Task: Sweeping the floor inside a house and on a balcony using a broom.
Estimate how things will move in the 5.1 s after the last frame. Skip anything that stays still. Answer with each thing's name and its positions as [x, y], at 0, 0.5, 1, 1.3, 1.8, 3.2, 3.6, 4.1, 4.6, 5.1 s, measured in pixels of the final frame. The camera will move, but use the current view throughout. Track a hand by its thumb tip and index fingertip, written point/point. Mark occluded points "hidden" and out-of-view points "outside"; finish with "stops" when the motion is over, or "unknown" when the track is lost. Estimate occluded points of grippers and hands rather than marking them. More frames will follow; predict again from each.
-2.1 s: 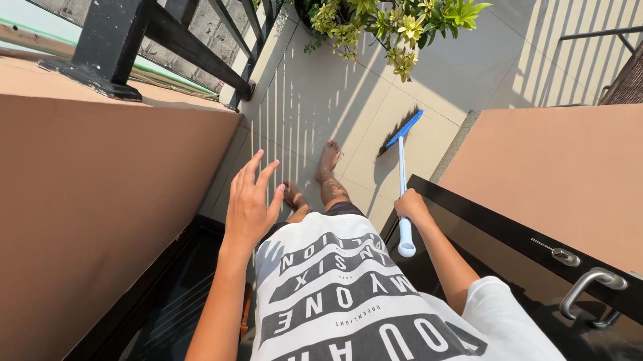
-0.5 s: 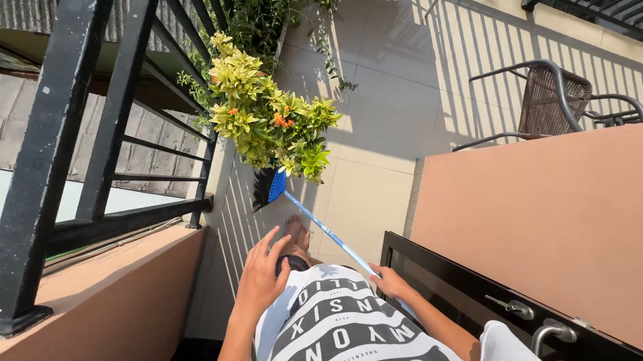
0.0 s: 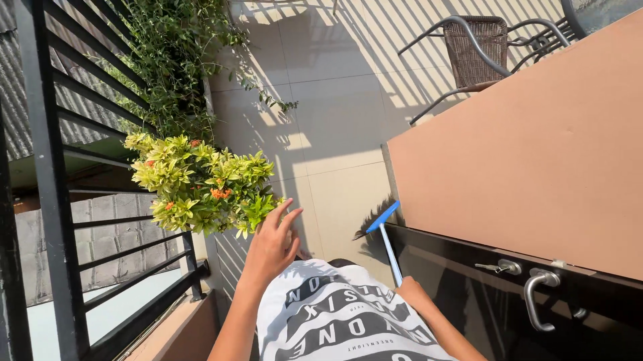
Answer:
blue broom with black bristles: [388, 246] [278, 129] [283, 126] [259, 110] [349, 27] [363, 34] [363, 64] outside [394, 7] [390, 20]
left hand: [294, 237]/[297, 209] [250, 164]/[257, 138] [225, 81]/[228, 54] [238, 34]/[238, 4] outside outside outside outside outside outside
right hand: [394, 289]/[400, 292] [287, 156]/[287, 157] [313, 161]/[313, 153] [287, 129]/[282, 121] [358, 51]/[357, 48] [349, 62]/[352, 62] [348, 73]/[345, 75] [362, 8]/[360, 12] [376, 19]/[376, 30] [370, 18]/[369, 27]

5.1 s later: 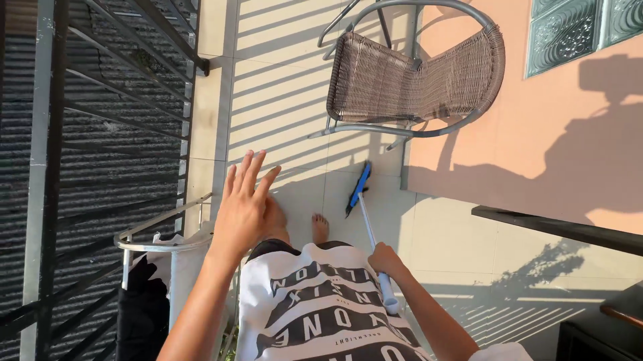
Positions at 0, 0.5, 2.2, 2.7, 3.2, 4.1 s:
blue broom with black bristles: [367, 221] [244, 164] [307, 146] [307, 144] [307, 145] [324, 175]
left hand: [268, 201]/[281, 168] [164, 181]/[160, 155] unknown
right hand: [373, 256]/[378, 255] [272, 190]/[276, 191] [306, 181]/[311, 177] [306, 179]/[312, 175] [309, 183]/[313, 180] [337, 227]/[338, 209]

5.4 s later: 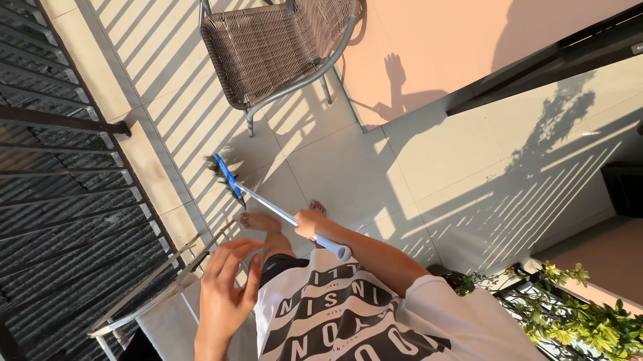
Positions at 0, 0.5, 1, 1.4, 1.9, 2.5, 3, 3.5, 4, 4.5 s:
blue broom with black bristles: [271, 208] [370, 191] [260, 210] [201, 181] [194, 163] [150, 107] [171, 66] [76, 79] [126, 8] [25, 16]
left hand: [258, 257]/[256, 244] [242, 246]/[243, 236] [158, 264]/[156, 252] [64, 262]/[58, 253] outside outside outside outside outside outside
right hand: [301, 228]/[300, 229] [396, 224]/[394, 212] [280, 238]/[284, 235] [235, 206]/[235, 193] [209, 189]/[214, 189] [189, 124]/[186, 119] [195, 108]/[200, 103] [104, 94]/[107, 97] [130, 56]/[144, 51] [49, 38]/[62, 43]

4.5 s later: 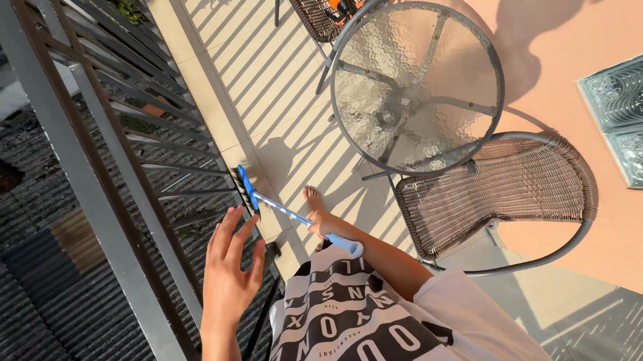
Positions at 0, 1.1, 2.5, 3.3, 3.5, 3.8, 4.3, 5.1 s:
blue broom with black bristles: [284, 211] [293, 88] [246, 81] outside outside outside outside outside
left hand: [260, 241]/[252, 217] [208, 90]/[201, 64] outside outside outside outside outside outside
right hand: [306, 230]/[313, 231] [316, 119]/[316, 114] [252, 97]/[262, 99] outside outside outside outside outside

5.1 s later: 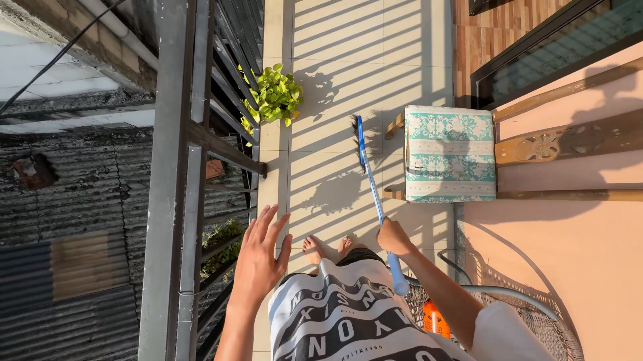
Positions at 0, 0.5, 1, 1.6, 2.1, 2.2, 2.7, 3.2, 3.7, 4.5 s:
blue broom with black bristles: [375, 193] [329, 156] [456, 87] [340, 51] [444, 7] [460, 9] outside outside outside outside
left hand: [288, 236]/[286, 212] [317, 144]/[314, 121] [379, 49]/[382, 30] outside outside outside outside outside outside outside
right hand: [379, 229]/[382, 228] [347, 171]/[351, 177] [450, 122]/[454, 123] [345, 76]/[346, 81] [453, 30]/[451, 41] [456, 35]/[457, 45] outside outside outside outside

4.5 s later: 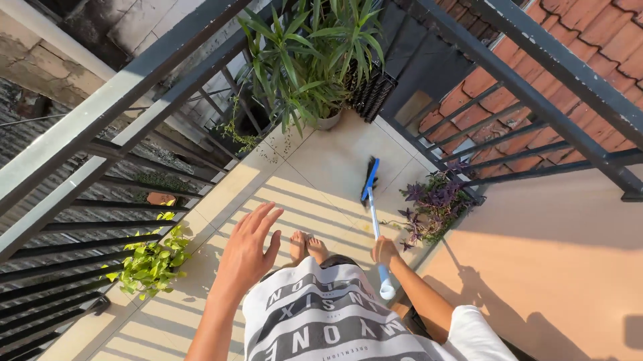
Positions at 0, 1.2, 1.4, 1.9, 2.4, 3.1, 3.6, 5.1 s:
blue broom with black bristles: [374, 215] outside [209, 349] outside outside outside outside outside
left hand: [277, 232]/[280, 208] outside outside outside outside outside outside outside
right hand: [378, 252]/[378, 252] [272, 333]/[274, 332] [237, 325]/[236, 323] outside [130, 357]/[127, 350] outside outside outside

